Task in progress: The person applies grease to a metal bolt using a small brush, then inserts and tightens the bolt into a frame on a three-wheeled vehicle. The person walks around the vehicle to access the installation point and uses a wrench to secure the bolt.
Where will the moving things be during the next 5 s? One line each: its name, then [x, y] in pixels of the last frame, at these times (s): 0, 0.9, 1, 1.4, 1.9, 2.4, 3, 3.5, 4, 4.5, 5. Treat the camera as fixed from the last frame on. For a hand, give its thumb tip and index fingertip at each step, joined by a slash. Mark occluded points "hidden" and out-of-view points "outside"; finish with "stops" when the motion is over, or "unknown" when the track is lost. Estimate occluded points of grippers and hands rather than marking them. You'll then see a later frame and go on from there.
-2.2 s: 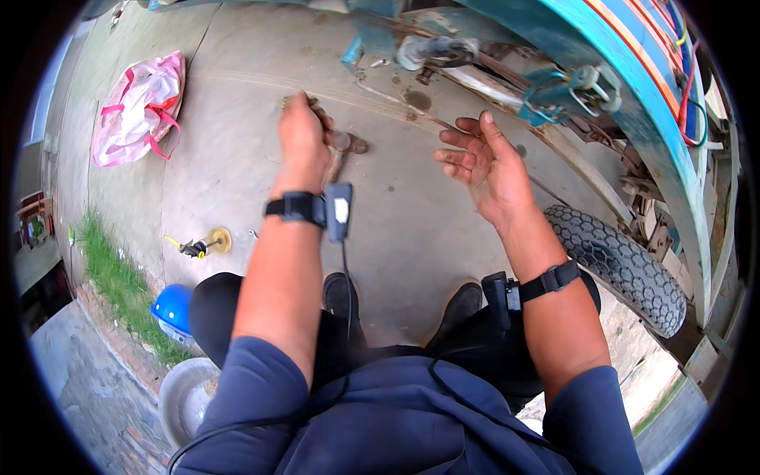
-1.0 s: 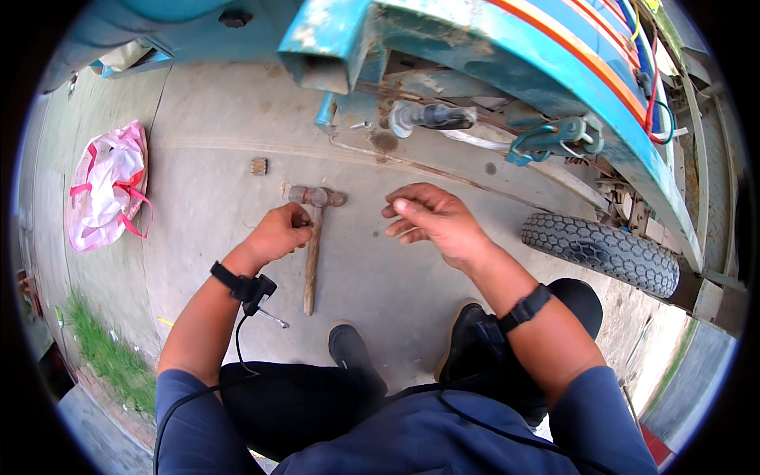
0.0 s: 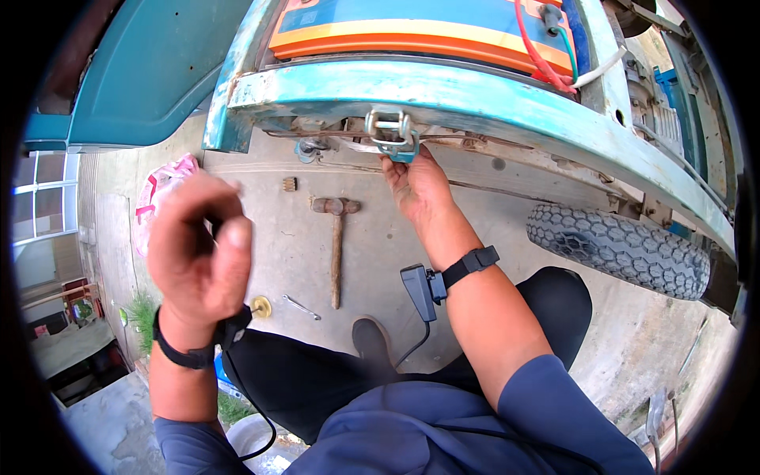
left hand: [242, 219]/[233, 189] [192, 42]/[208, 22] [189, 45]/[204, 25] [194, 39]/[203, 25] [191, 41]/[194, 25] [189, 41]/[199, 24] [335, 155]/[358, 159] [345, 146]/[359, 149] [341, 148]/[365, 155] [349, 148]/[367, 152] [346, 144]/[364, 147]
right hand: [395, 145]/[398, 142] [386, 113]/[382, 111] [383, 111]/[378, 109] [366, 107]/[358, 109] [361, 106]/[361, 111] [370, 103]/[365, 110] [368, 132]/[363, 119] [380, 145]/[374, 134] [376, 145]/[375, 130] stops

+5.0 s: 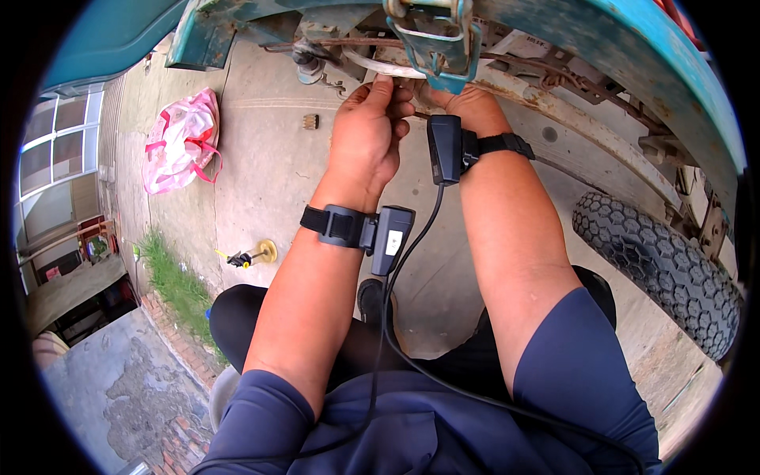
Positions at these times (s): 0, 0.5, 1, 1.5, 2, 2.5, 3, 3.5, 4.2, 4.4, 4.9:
right hand: [412, 76]/[416, 68] [421, 90]/[425, 79] [413, 77]/[418, 58] [420, 84]/[423, 70] [419, 80]/[420, 69] [428, 85]/[424, 75] [421, 88]/[420, 73] [422, 94]/[422, 77] [419, 84]/[423, 68] stops

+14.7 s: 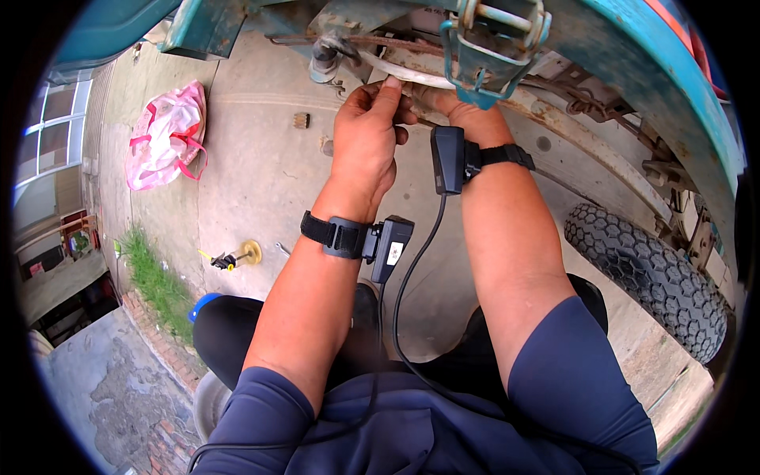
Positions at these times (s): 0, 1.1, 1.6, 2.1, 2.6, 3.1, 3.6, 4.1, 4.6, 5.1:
right hand: [424, 94]/[430, 92] [417, 80]/[423, 76] [417, 84]/[420, 78] [424, 83]/[425, 75] [421, 82]/[424, 75] [421, 80]/[425, 75] [420, 85]/[424, 80] [425, 93]/[423, 85] [425, 84]/[429, 80] [422, 79]/[426, 75]

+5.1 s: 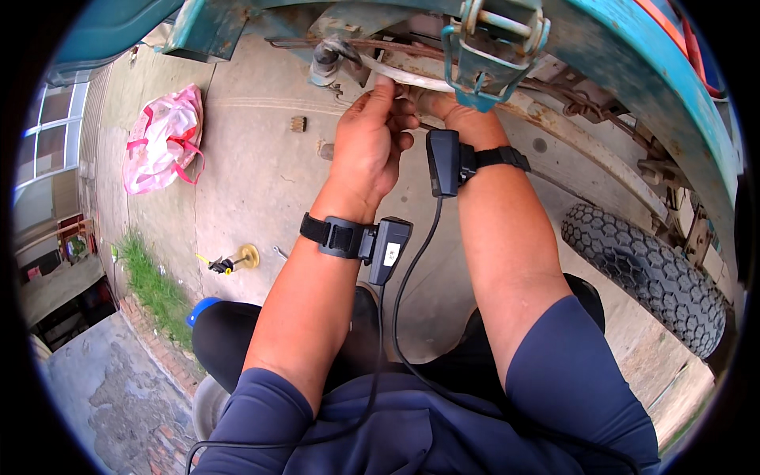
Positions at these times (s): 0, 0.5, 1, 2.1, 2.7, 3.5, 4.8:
metal hex bolt: [390, 82] [390, 80] [370, 84] [370, 84] [370, 84] hidden hidden
left hand: [385, 85]/[401, 91] [382, 89]/[394, 106] [203, 140]/[209, 146] [333, 346]/[334, 339] [307, 335]/[309, 328] [91, 156]/[96, 95] unknown
right hand: [414, 83]/[418, 79] [427, 56]/[415, 56] [451, 39]/[430, 36] [473, 94]/[481, 116] [464, 107]/[475, 125] [440, 110]/[451, 123] [390, 136]/[423, 128]

